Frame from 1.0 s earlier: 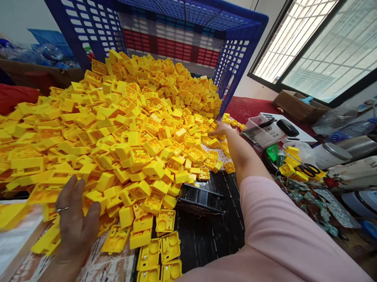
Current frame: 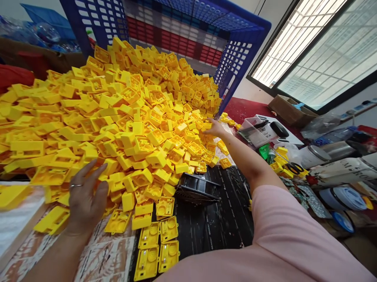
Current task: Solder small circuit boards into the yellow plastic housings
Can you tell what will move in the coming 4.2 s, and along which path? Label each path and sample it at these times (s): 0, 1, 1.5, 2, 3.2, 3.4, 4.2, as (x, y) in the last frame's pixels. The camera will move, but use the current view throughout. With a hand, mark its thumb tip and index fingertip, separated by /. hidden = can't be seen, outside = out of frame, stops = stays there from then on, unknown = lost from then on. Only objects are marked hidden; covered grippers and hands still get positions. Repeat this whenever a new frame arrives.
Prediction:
left hand: (107, 181)/(107, 163) (107, 180)/(107, 164) (107, 180)/(110, 167) (107, 180)/(93, 160) (109, 176)/(109, 161) (111, 178)/(103, 159) (127, 183)/(105, 159)
right hand: (202, 126)/(204, 122) (206, 137)/(208, 133) unknown

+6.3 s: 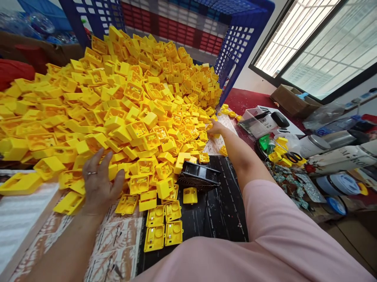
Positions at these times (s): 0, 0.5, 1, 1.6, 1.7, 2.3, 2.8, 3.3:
yellow plastic housing: (223, 150) (223, 150) (223, 150) (223, 150) (223, 150) (223, 150) (219, 135) hidden
left hand: (122, 169)/(110, 152) (122, 169)/(109, 152) (123, 169)/(108, 152) (122, 167)/(114, 151) (123, 167)/(116, 152) (123, 171)/(92, 155) (120, 167)/(119, 149) (124, 166)/(118, 147)

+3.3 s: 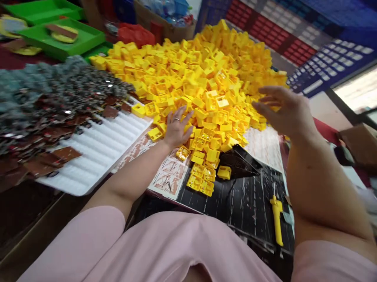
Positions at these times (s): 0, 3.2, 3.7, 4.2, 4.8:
yellow soldering gun: (277, 212) (296, 249) (283, 231) (271, 215) (233, 174)
left hand: (191, 126)/(190, 112) outside/(329, 276) (229, 219)/(234, 213) (197, 205)/(205, 192) (201, 203)/(207, 189)
right hand: (248, 102)/(252, 90) (265, 274)/(271, 233) unknown

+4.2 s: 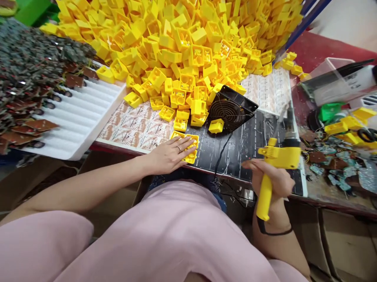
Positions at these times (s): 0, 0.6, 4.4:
yellow soldering gun: (273, 164) (220, 128) (205, 140)
left hand: (188, 161)/(197, 151) (192, 160)/(198, 147) (89, 120)/(84, 105)
right hand: (245, 160)/(241, 160) (221, 129)/(209, 132) (188, 155)/(188, 145)

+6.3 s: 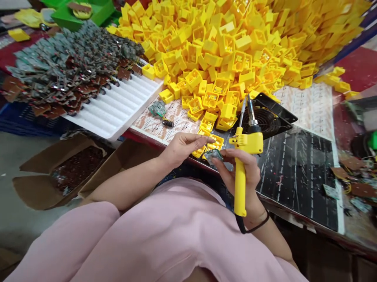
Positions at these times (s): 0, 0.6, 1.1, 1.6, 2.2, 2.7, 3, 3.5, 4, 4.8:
yellow soldering gun: (243, 149) (234, 144) (226, 144) (229, 158) (233, 174) (228, 174) (225, 172) (240, 168) (249, 169) (250, 166)
small green circuit board: (213, 155) (196, 161) (188, 165) hidden hidden hidden hidden hidden (182, 151) (181, 151)
left hand: (213, 139)/(215, 142) (215, 148)/(205, 148) (199, 151)/(198, 154) (188, 142)/(192, 144) (189, 142)/(189, 144) (191, 142)/(189, 143) (192, 142)/(189, 143) (190, 141)/(188, 142) (189, 141)/(191, 141) (186, 140)/(191, 141)
right hand: (212, 159)/(225, 152) (206, 157)/(217, 144) (203, 154)/(212, 144) unknown

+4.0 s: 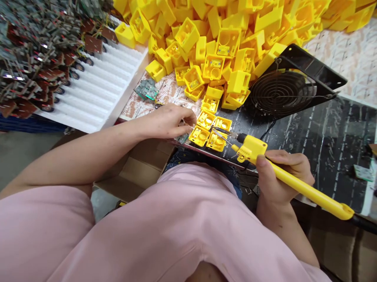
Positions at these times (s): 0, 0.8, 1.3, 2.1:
yellow soldering gun: (265, 159) (267, 154) (255, 161) (235, 173)
left hand: (190, 127)/(193, 126) (186, 126)/(192, 127) (189, 133)/(187, 136) (190, 133)/(187, 136)
right hand: (252, 155)/(266, 161) (268, 152)/(273, 142) unknown

